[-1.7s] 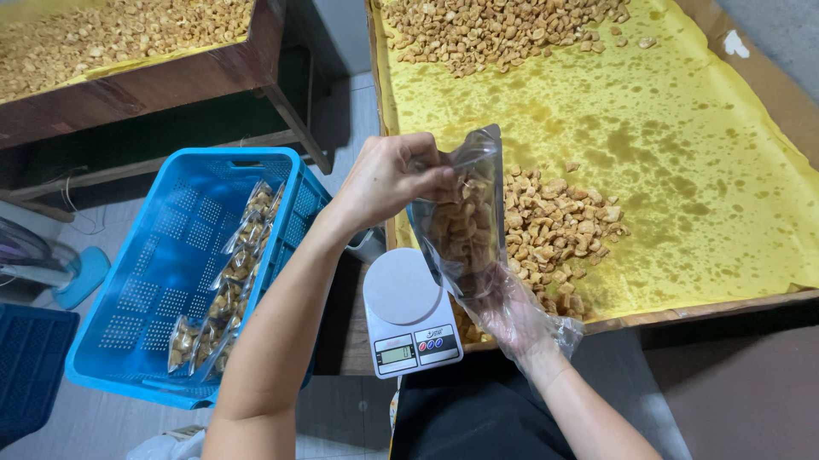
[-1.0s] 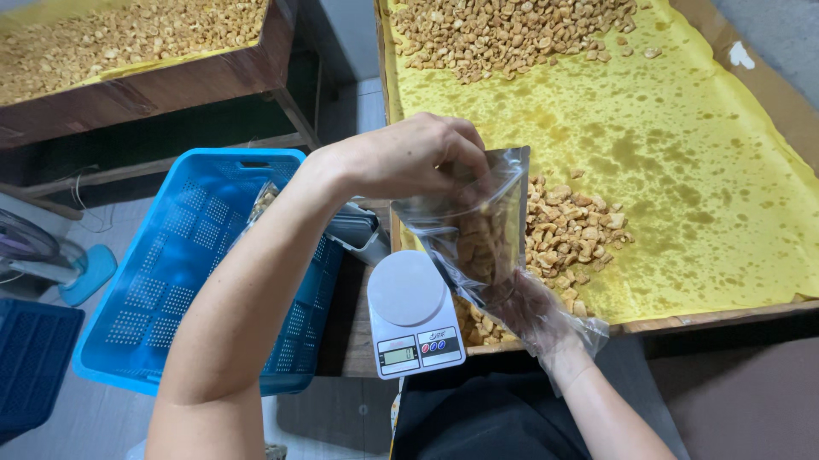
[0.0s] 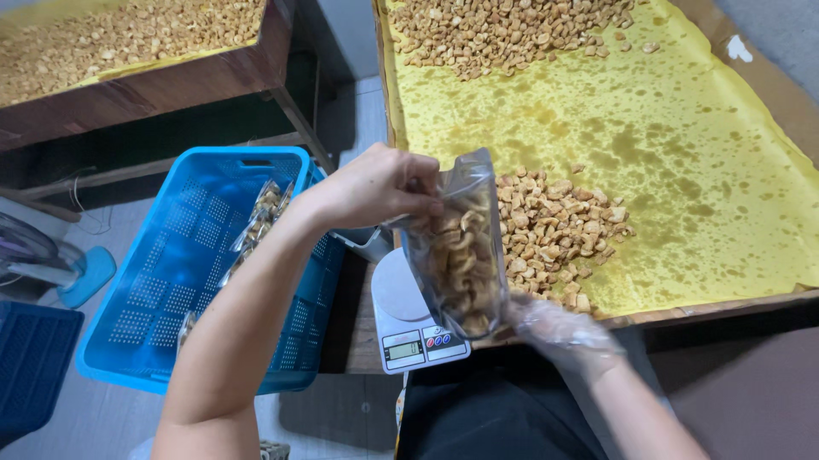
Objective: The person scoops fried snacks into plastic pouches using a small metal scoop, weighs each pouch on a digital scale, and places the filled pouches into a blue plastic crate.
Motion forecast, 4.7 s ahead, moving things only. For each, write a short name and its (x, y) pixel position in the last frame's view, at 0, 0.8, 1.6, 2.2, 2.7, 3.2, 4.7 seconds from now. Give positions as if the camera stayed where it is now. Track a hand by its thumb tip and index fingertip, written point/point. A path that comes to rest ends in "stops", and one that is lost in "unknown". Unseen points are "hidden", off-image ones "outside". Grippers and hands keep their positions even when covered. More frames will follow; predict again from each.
clear pouch filled with fried snacks: (461, 249) (454, 378) (455, 381) (328, 310) (150, 249) (240, 292) (198, 298)
left hand: (438, 210)/(424, 193) (424, 314)/(429, 283) (398, 330)/(394, 328) (314, 285)/(331, 268) (137, 262)/(129, 233) (233, 298)/(234, 283) (356, 242)/(352, 240)
right hand: (510, 290)/(485, 285) (461, 307)/(457, 303) (477, 304)/(470, 295) (363, 260)/(336, 247) (167, 228)/(142, 227) (243, 270)/(224, 273) (542, 253)/(543, 245)

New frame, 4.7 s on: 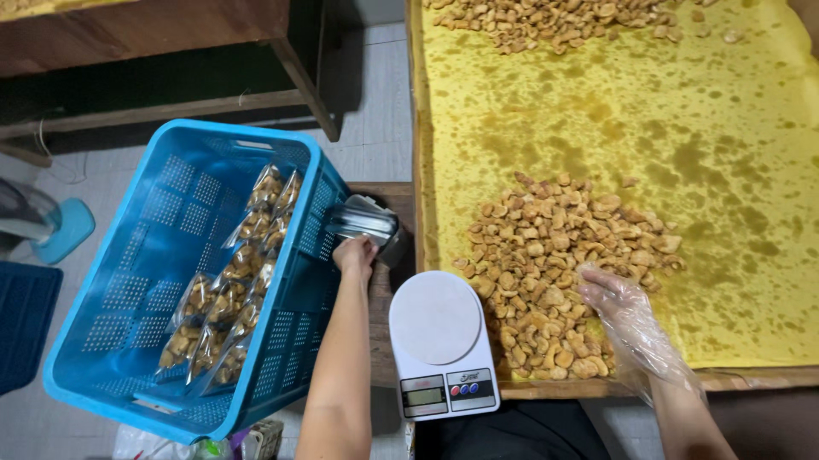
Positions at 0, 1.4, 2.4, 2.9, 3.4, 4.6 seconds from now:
silver-backed plastic pouch: (361, 227) (561, 241) (563, 259) (547, 285) (541, 292) (558, 289)
left hand: (365, 237)/(361, 234) (535, 292)/(536, 285) (514, 299)/(517, 247) (461, 257)/(457, 236) (474, 253)/(471, 254) (492, 258)/(488, 261)
right hand: (585, 291)/(583, 277) (546, 294)/(539, 285) (561, 283)/(551, 282) (605, 320)/(599, 300) (607, 328)/(599, 308) (622, 319)/(611, 313)

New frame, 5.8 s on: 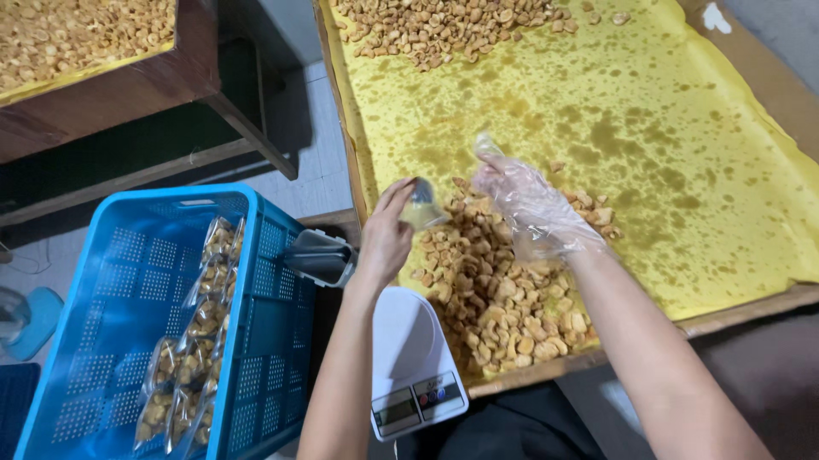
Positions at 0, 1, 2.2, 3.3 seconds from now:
silver-backed plastic pouch: (424, 204) (391, 241) (492, 260) (441, 267)
left hand: (398, 228)/(415, 188) (374, 263)/(383, 220) (489, 269)/(480, 226) (431, 287)/(426, 238)
right hand: (489, 178)/(481, 166) (479, 305)/(463, 285) (485, 220)/(480, 200) (507, 285)/(501, 273)

